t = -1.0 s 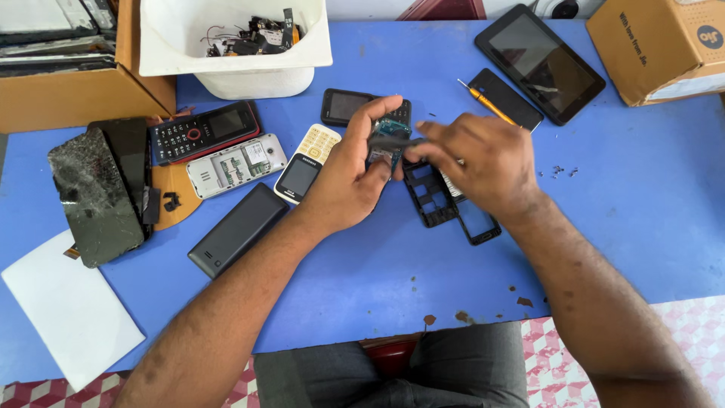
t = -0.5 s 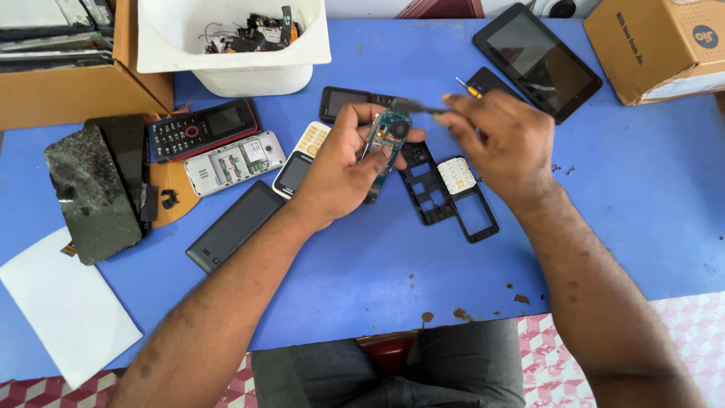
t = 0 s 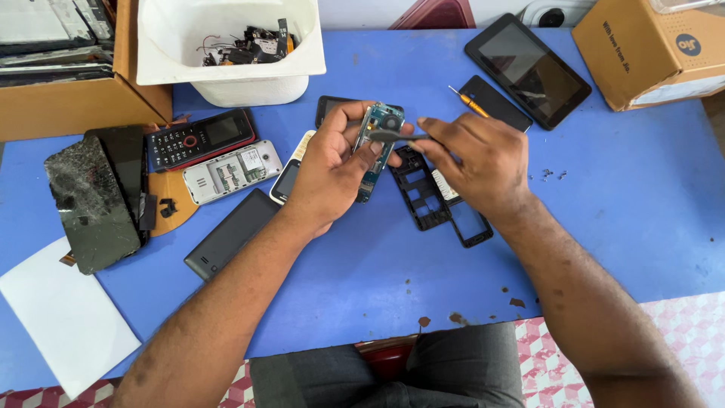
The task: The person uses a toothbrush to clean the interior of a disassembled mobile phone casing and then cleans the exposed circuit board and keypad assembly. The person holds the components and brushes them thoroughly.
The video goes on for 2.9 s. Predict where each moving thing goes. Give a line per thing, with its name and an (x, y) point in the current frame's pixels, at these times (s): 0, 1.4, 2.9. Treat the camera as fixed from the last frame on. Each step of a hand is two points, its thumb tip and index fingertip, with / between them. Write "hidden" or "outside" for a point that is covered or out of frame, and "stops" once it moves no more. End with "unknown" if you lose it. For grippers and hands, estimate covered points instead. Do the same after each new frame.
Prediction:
dark toothbrush: (410, 137) (423, 119) hidden
left hand: (381, 138)/(382, 115) (381, 143)/(380, 111) (378, 149)/(362, 100)
right hand: (417, 142)/(428, 120) (425, 125)/(438, 116) unknown

